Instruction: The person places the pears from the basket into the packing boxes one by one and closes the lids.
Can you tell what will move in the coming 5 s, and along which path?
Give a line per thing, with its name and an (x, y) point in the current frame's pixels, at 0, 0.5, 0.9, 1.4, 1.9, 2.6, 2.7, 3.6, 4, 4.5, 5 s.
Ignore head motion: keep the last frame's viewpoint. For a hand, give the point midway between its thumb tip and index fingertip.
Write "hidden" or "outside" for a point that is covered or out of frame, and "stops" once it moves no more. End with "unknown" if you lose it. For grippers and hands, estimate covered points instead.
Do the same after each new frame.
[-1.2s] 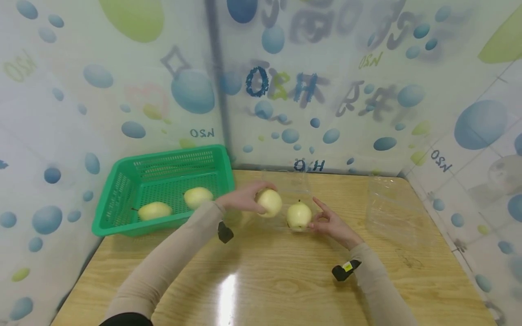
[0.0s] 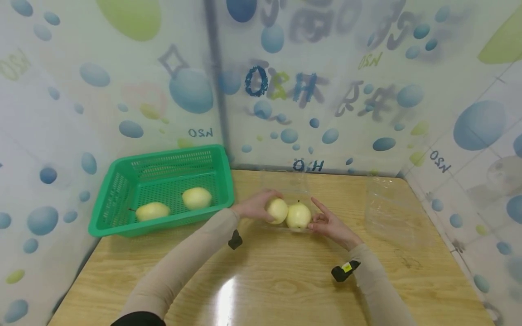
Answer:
left hand: (274, 209) (274, 212) (274, 212) (275, 215) (276, 212) (267, 195) (265, 193) (258, 189) (257, 186) (257, 181) (258, 179)
right hand: (307, 212) (306, 212) (306, 212) (306, 212) (306, 212) (306, 212) (307, 212) (310, 208) (312, 202) (309, 192) (306, 186)

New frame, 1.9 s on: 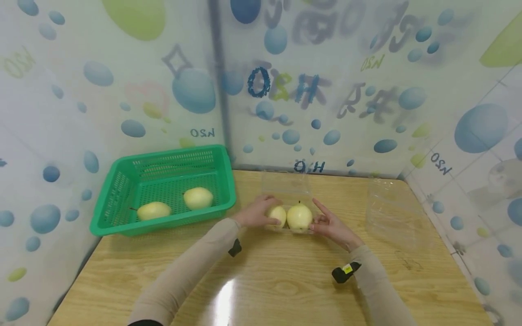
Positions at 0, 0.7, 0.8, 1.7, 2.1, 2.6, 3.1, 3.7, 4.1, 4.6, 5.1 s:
left hand: (277, 212) (269, 195) (267, 194) (260, 189) (259, 186) (258, 182) (259, 180) (259, 177) (260, 175) (261, 173) (261, 170)
right hand: (307, 213) (307, 213) (308, 213) (311, 209) (314, 203) (310, 192) (307, 187) (308, 185) (309, 182) (310, 180) (311, 178)

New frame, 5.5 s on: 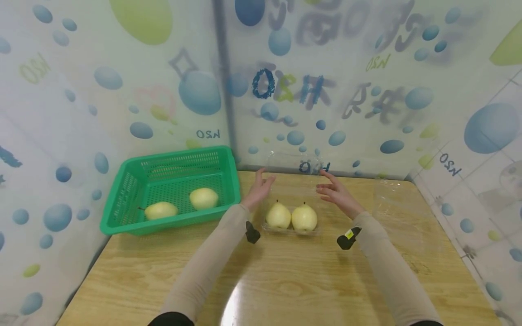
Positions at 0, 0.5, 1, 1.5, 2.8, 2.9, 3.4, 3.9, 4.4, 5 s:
clear plastic clamshell box: (292, 199) (292, 200) (292, 201) (292, 203) (292, 208) (292, 208) (293, 210) stops
left hand: (265, 171) (266, 173) (265, 174) (264, 174) (264, 178) (264, 179) (265, 182) (265, 188) (265, 192) (264, 200)
right hand: (317, 179) (317, 180) (318, 181) (319, 183) (324, 186) (323, 186) (321, 189) (321, 195) (319, 202) (317, 208)

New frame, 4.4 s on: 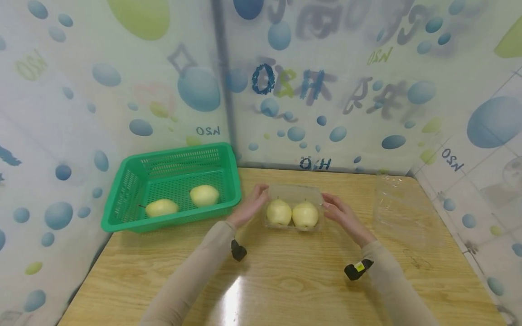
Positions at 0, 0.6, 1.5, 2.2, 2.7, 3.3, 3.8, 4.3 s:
left hand: (265, 189) (264, 197) (265, 206) stops
right hand: (319, 199) (318, 205) (316, 211) stops

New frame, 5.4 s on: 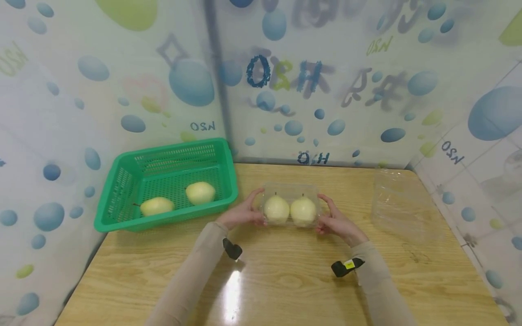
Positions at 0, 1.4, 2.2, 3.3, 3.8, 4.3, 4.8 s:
pale yellow pear: (277, 209) (277, 209) (275, 207) (272, 201) (272, 196) (273, 193) (273, 190)
clear plastic clamshell box: (290, 206) (290, 207) (288, 204) (285, 198) (284, 194) (284, 190) (285, 187)
pale yellow pear: (303, 211) (303, 211) (301, 208) (298, 202) (296, 198) (295, 194) (295, 190)
left hand: (259, 203) (260, 204) (258, 202) (261, 196) (264, 192) (264, 188) (264, 185)
right hand: (315, 207) (314, 208) (311, 208) (304, 201) (301, 197) (300, 192) (300, 189)

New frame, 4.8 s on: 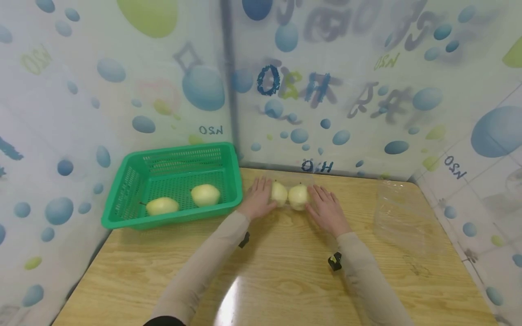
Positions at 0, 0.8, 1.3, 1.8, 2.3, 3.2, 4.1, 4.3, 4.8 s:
pale yellow pear: (277, 195) (277, 187) (277, 183) stops
clear plastic clamshell box: (289, 193) (288, 185) (287, 181) stops
pale yellow pear: (299, 197) (298, 189) (298, 185) stops
left hand: (269, 189) (270, 182) (269, 177) (270, 174) (271, 174) (268, 176) (246, 183) (241, 182) (226, 182)
right hand: (303, 195) (302, 187) (301, 182) (300, 178) (298, 177) (318, 187) (344, 201) (352, 203) (373, 205)

